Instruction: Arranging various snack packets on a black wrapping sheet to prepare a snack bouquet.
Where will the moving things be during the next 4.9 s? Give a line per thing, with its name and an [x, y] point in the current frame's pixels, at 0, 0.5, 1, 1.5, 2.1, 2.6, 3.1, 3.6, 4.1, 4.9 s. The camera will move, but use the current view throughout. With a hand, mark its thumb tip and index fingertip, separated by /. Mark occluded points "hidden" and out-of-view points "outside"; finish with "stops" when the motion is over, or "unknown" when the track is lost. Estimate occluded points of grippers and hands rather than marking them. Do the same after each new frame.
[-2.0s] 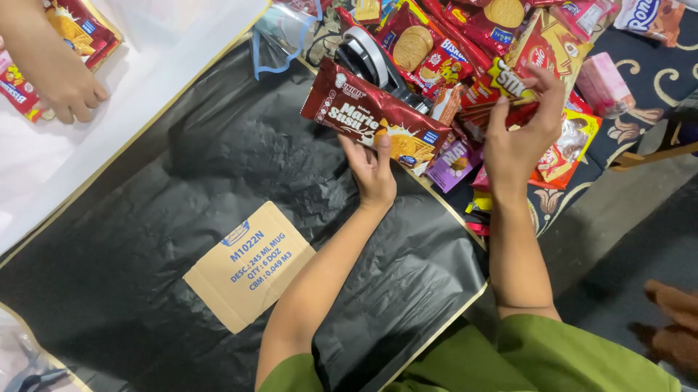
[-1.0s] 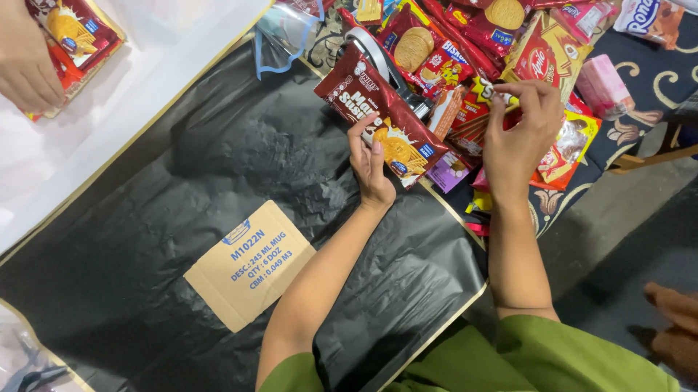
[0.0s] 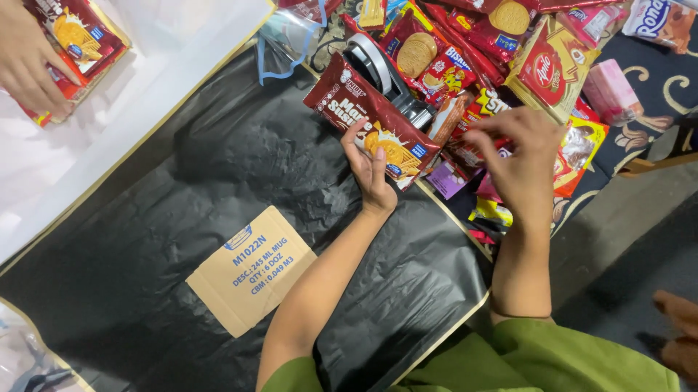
maroon Marie Susu biscuit packet: [371, 121] [375, 121] [374, 122] [374, 122] [376, 121] [379, 121] [355, 106] [397, 120] [403, 120] [407, 122]
red Ritz chocolate packet: [464, 44] [464, 44] [464, 44] [464, 44] [470, 61] [477, 76] [389, 123] [368, 127] [373, 128] [384, 132]
gold and red Apilo wafer packet: [549, 70] [549, 70] [549, 70] [549, 70] [549, 70] [549, 70] [549, 70] [549, 70] [549, 70] [621, 42]
red and yellow Stikko packet: [478, 118] [465, 142] stops
left hand: [382, 150]/[365, 120] [387, 156]/[367, 123] [386, 156]/[367, 123] [385, 156]/[365, 125] [394, 159]/[402, 134] [395, 160]/[407, 138] [362, 181]/[390, 132] [389, 156]/[355, 127] [395, 161]/[358, 127] [397, 163]/[369, 130]
right hand: [462, 133]/[470, 128] [485, 113]/[488, 97] [475, 113]/[470, 106] [485, 106]/[492, 95] [494, 104]/[486, 86] [477, 108]/[492, 94] [408, 208]/[399, 202] [554, 92]/[522, 118] [490, 125]/[495, 129] [622, 89]/[609, 70]

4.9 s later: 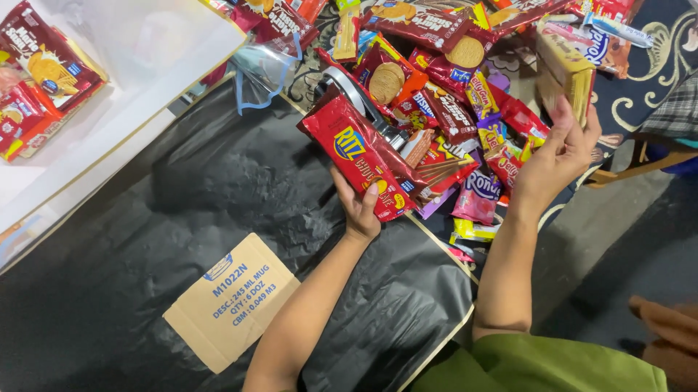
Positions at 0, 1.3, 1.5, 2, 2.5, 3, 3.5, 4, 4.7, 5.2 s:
maroon Marie Susu biscuit packet: [382, 147] [380, 147] [382, 150] [372, 145] [383, 146] [411, 146] [417, 161] [419, 153] [429, 154] [302, 221]
red Ritz chocolate packet: [358, 159] [354, 158] [356, 160] [345, 157] [357, 156] [398, 166] [389, 175] [353, 166] [276, 233] [224, 346]
gold and red Apilo wafer packet: [565, 74] [506, 83] stops
left hand: [373, 187]/[346, 155] [380, 189]/[351, 154] [387, 189]/[354, 155] [380, 184]/[346, 157] [384, 186]/[354, 154] [404, 196]/[388, 165] [407, 189]/[373, 175] [387, 179]/[349, 161] [288, 250]/[268, 236] [229, 362]/[228, 342]
right hand: [570, 114]/[558, 98] [468, 130]/[470, 116] [449, 140]/[453, 120] [463, 127]/[460, 121] [457, 124]/[455, 120] [402, 176]/[420, 138] [421, 176]/[425, 155] [441, 154]/[457, 133] [450, 164]/[451, 145] [334, 246]/[317, 209]

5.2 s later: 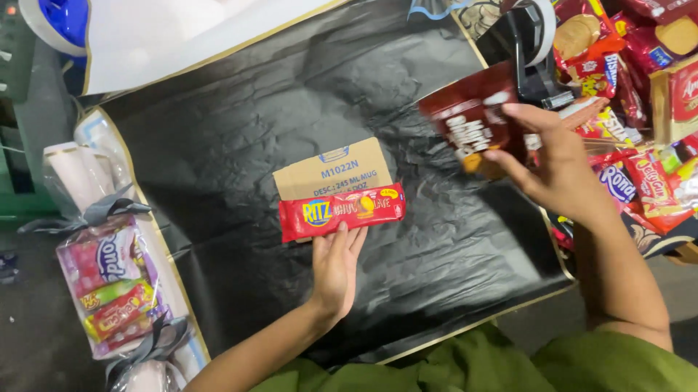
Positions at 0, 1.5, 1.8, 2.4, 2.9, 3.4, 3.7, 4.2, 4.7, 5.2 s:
maroon Marie Susu biscuit packet: [480, 120] [328, 179] stops
left hand: [342, 225]/[341, 212] [373, 258]/[372, 240] [358, 223]/[357, 199] [338, 233]/[316, 185] [322, 236]/[312, 188] [322, 231]/[315, 190] [321, 232]/[317, 201] [322, 233]/[318, 204] [325, 236]/[321, 198] [340, 240]/[336, 196]
right hand: [493, 158]/[511, 108] [331, 173]/[321, 153] [344, 185]/[330, 161] [369, 209]/[361, 160] [384, 217]/[370, 165] [387, 214]/[371, 167] [387, 213]/[369, 173] [387, 213]/[368, 173] [387, 214]/[369, 173] [387, 214]/[368, 180]

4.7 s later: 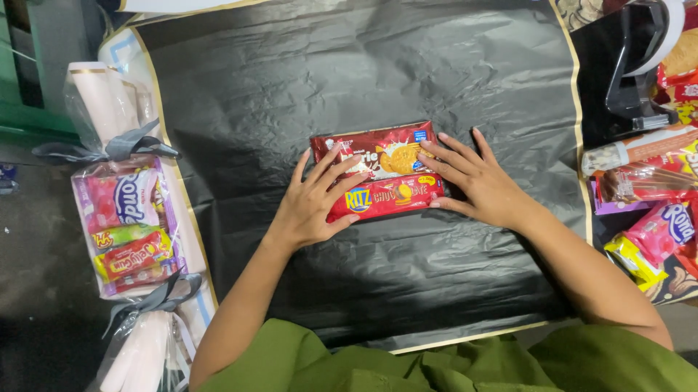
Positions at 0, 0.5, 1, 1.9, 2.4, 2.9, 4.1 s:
maroon Marie Susu biscuit packet: [374, 154] [374, 153] [374, 154] [376, 157] [387, 160] [400, 154] [400, 154]
red Ritz chocolate packet: [384, 197] [384, 197] [384, 197] [390, 201] [396, 205] [407, 199] [407, 199]
left hand: [361, 217]/[365, 176] [376, 225]/[382, 178] [377, 225]/[383, 176] [379, 227]/[382, 178] [491, 234]/[495, 169] [620, 175]/[669, 145] [615, 165]/[606, 162]
right hand: [430, 206]/[420, 159] [430, 206]/[417, 166] [431, 206]/[417, 168] [456, 197]/[446, 162] outside/[697, 97] outside outside

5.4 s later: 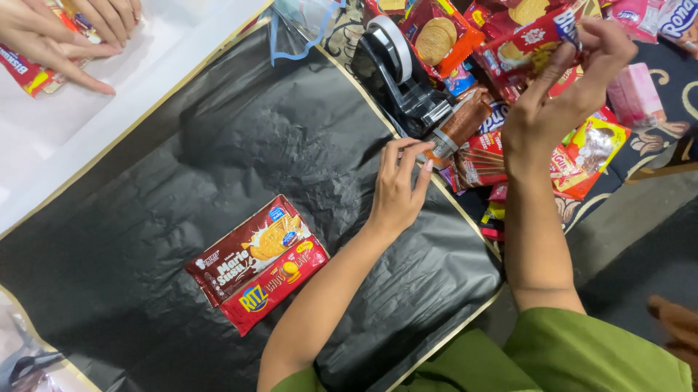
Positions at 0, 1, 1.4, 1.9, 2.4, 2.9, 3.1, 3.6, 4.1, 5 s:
red Biskuat biscuit packet: [531, 51] [419, 129] [420, 128] [457, 147] [471, 174] [447, 165] [421, 170] [460, 167] stops
orange and maroon biscuit packet bundle: [438, 37] [438, 37] [441, 30] [474, 42] [525, 35] [439, 137] [418, 147] [542, 42] [516, 40] [519, 45]
left hand: [428, 161]/[431, 145] [411, 157]/[405, 157] [415, 159]/[407, 155] [435, 172]/[428, 153] [451, 185]/[461, 182] [433, 173]/[403, 134] [414, 169]/[397, 150] [439, 180]/[432, 163] [436, 176]/[446, 160] [435, 176]/[445, 164]
right hand: [576, 38]/[584, 26] [452, 67]/[458, 49] [456, 59]/[450, 50] [512, 48]/[515, 28] [596, 37]/[600, 24] [476, 150]/[482, 154] [451, 174]/[461, 175] [616, 38]/[598, 35] [468, 60]/[471, 72] [455, 70]/[466, 71]

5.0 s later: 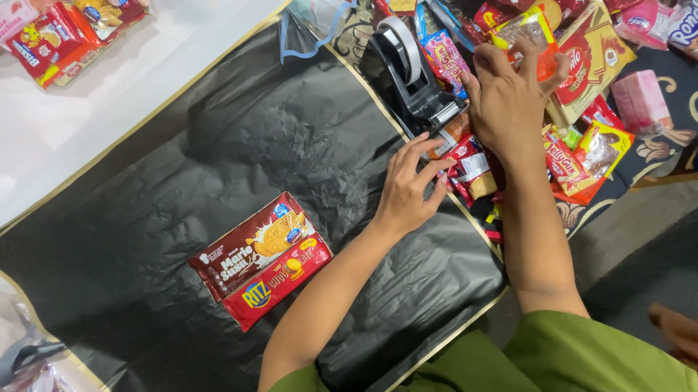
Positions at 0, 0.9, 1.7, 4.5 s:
slim blue and white snack packet: [453, 26] [454, 147] [434, 158] [355, 186]
left hand: [441, 176]/[451, 165] [439, 175]/[380, 131] [424, 159]/[439, 150] [364, 153]/[373, 135]
right hand: [463, 71]/[474, 73] [465, 117]/[479, 115] [457, 71]/[457, 75] outside/[469, 6]

